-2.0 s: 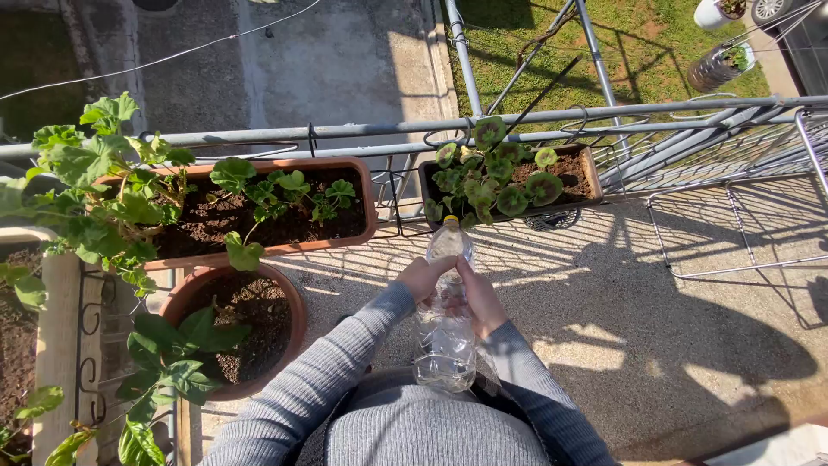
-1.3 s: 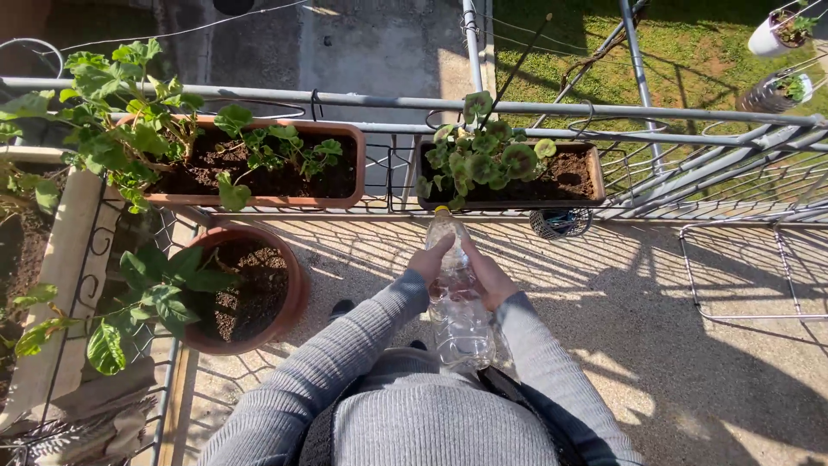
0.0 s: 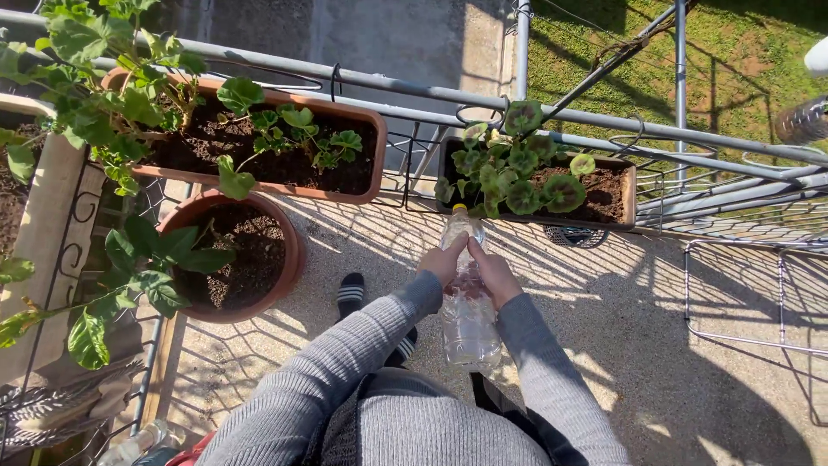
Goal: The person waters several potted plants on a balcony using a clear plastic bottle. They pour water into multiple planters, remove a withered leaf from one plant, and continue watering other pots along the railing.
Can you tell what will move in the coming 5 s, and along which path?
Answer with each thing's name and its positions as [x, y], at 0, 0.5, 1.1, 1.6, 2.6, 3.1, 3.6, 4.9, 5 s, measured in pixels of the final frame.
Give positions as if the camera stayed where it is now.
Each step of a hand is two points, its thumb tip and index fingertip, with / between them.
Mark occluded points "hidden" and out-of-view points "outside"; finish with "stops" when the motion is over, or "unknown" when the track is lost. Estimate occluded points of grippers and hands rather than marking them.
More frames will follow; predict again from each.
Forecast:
clear plastic bottle with yellow cap: [468, 290] [467, 287] [469, 290] [471, 293] [480, 305] [468, 298] [466, 292] [472, 287] [474, 289]
left hand: [483, 235]/[455, 264] [466, 230]/[447, 259] [477, 231]/[460, 269] [485, 236]/[464, 271] [487, 245]/[476, 288] [467, 235]/[459, 281] [467, 230]/[455, 266] [481, 226]/[465, 259] [485, 229]/[466, 261]
right hand: [457, 233]/[460, 261] [450, 231]/[453, 269] [454, 235]/[454, 273] [455, 237]/[456, 278] [465, 246]/[463, 286] [449, 240]/[453, 277] [445, 231]/[448, 272] [457, 221]/[456, 267] [465, 224]/[465, 268]

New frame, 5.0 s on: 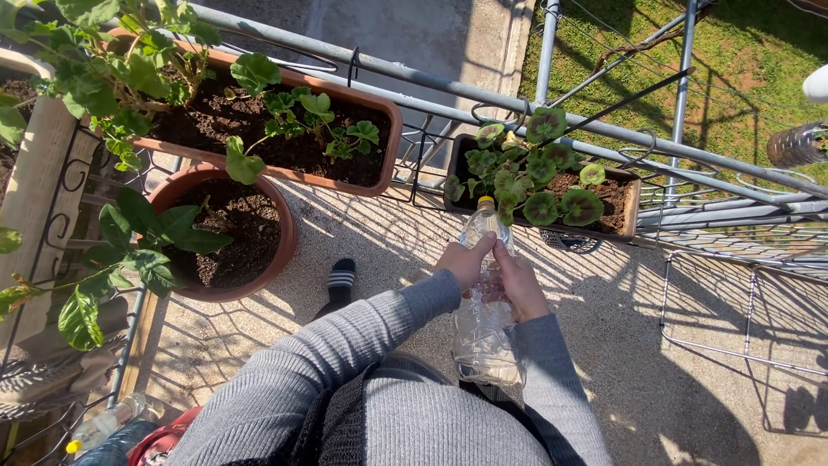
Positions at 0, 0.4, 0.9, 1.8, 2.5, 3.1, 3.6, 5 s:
clear plastic bottle with yellow cap: [485, 296] [489, 306] [477, 310] [496, 323] [479, 324] [514, 345] [547, 367] [547, 363]
left hand: [501, 237]/[475, 265] [502, 246]/[479, 281] [484, 251]/[468, 288] [520, 262]/[487, 294] [492, 261]/[469, 296] [545, 299]/[510, 321] [587, 326]/[538, 335] [573, 309]/[531, 330]
right hand: [485, 232]/[478, 275] [482, 247]/[472, 286] [466, 252]/[464, 285] [494, 261]/[479, 299] [470, 272]/[463, 303] [520, 290]/[508, 317] [548, 310]/[532, 331] [547, 311]/[531, 330]

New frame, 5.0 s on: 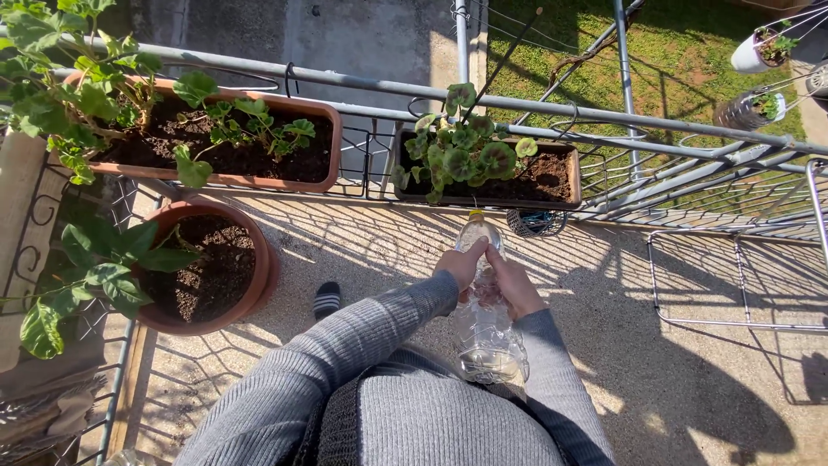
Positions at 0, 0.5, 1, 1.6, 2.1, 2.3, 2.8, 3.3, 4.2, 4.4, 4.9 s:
clear plastic bottle with yellow cap: [486, 299] [449, 280] [433, 281] [430, 283] [421, 268] [418, 264] [409, 263] [417, 278] [338, 182] [324, 163] [325, 129]
left hand: [498, 241]/[475, 278] [445, 218]/[438, 264] [429, 216]/[420, 260] [427, 218]/[422, 265] [417, 204]/[411, 250] [416, 200]/[408, 241] [404, 200]/[403, 241] [411, 215]/[408, 258] [374, 133]/[358, 161] [379, 123]/[359, 148] [388, 101]/[373, 114]
right hand: [470, 241]/[471, 274] [434, 224]/[440, 256] [416, 224]/[427, 257] [403, 225]/[413, 264] [415, 210]/[420, 244] [402, 200]/[410, 240] [402, 202]/[409, 238] [404, 219]/[411, 254] [362, 116]/[364, 157] [363, 98]/[363, 141] [382, 98]/[371, 127]

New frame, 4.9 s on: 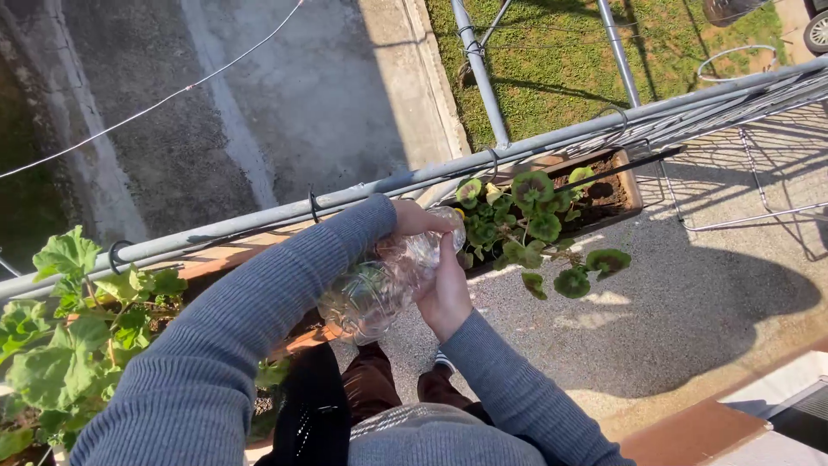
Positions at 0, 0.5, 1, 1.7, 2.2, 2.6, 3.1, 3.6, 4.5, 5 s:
clear plastic bottle with yellow cap: [391, 276] [389, 263] [388, 271] [400, 279] [394, 288] [404, 291] [411, 294] [405, 298] [393, 294] [397, 297]
left hand: [456, 228]/[423, 222] [448, 219]/[438, 222] [458, 232]/[418, 234] [462, 236]/[423, 245] [468, 244]/[421, 254] [463, 241]/[424, 253] [474, 239]/[434, 252] [473, 249]/[429, 256] [464, 249]/[423, 256] [454, 251]/[419, 259]
right hand: [453, 234]/[433, 247] [450, 230]/[432, 251] [450, 233]/[432, 261] [467, 232]/[432, 251] [456, 237]/[424, 255] [466, 232]/[432, 251] [469, 235]/[450, 253] [469, 228]/[438, 253] [450, 249]/[424, 267] [452, 252]/[426, 270]

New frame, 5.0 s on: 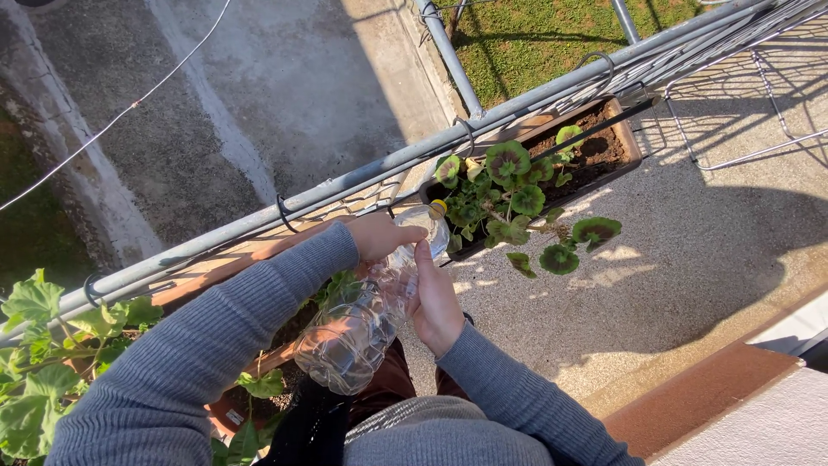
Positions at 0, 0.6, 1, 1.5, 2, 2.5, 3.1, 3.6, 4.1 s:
clear plastic bottle with yellow cap: [375, 298] [376, 304] [396, 320] [397, 318] [401, 308] [400, 310] [394, 298] [393, 299] [407, 322]
left hand: [427, 243]/[397, 253] [431, 246]/[394, 255] [443, 263]/[409, 272] [441, 256]/[408, 263] [437, 246]/[404, 263] [441, 243]/[409, 268] [439, 244]/[405, 260] [438, 241]/[405, 255] [437, 259]/[406, 269]
right hand: [426, 243]/[404, 264] [424, 244]/[407, 264] [443, 262]/[424, 285] [438, 256]/[426, 277] [432, 250]/[424, 272] [429, 247]/[422, 271] [434, 236]/[423, 260] [431, 238]/[420, 261] [434, 261]/[423, 281]

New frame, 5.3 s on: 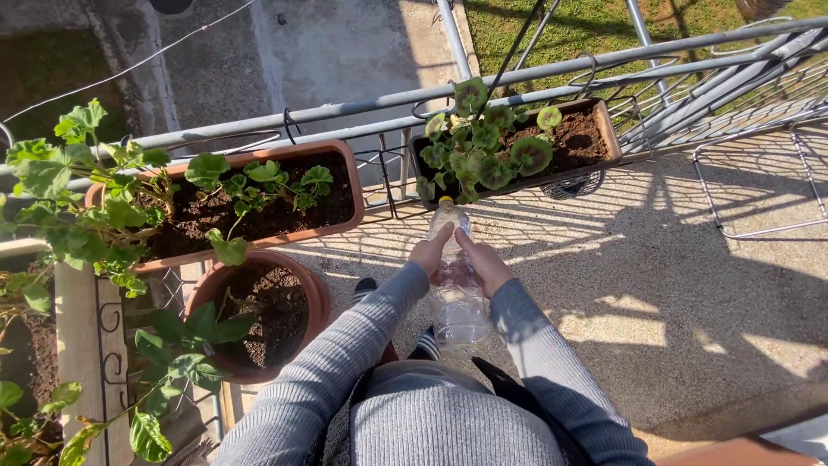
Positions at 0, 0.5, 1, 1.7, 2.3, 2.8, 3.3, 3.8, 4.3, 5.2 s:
clear plastic bottle with yellow cap: [457, 274] [464, 281] [473, 294] [497, 310] [494, 308] [512, 304] [512, 307] [525, 314] [506, 310] [469, 301]
left hand: [465, 224]/[444, 252] [467, 231]/[443, 255] [474, 244]/[456, 270] [496, 254]/[474, 274] [488, 259]/[475, 286] [508, 257]/[493, 282] [516, 257]/[493, 278] [531, 262]/[513, 286] [504, 256]/[490, 282] [461, 247]/[452, 274]
right hand: [458, 228]/[466, 250] [462, 233]/[467, 255] [459, 246]/[470, 273] [471, 268]/[481, 295] [467, 253]/[482, 276] [495, 248]/[504, 273] [496, 254]/[505, 286] [499, 267]/[511, 296] [493, 253]/[502, 283] [452, 248]/[465, 279]

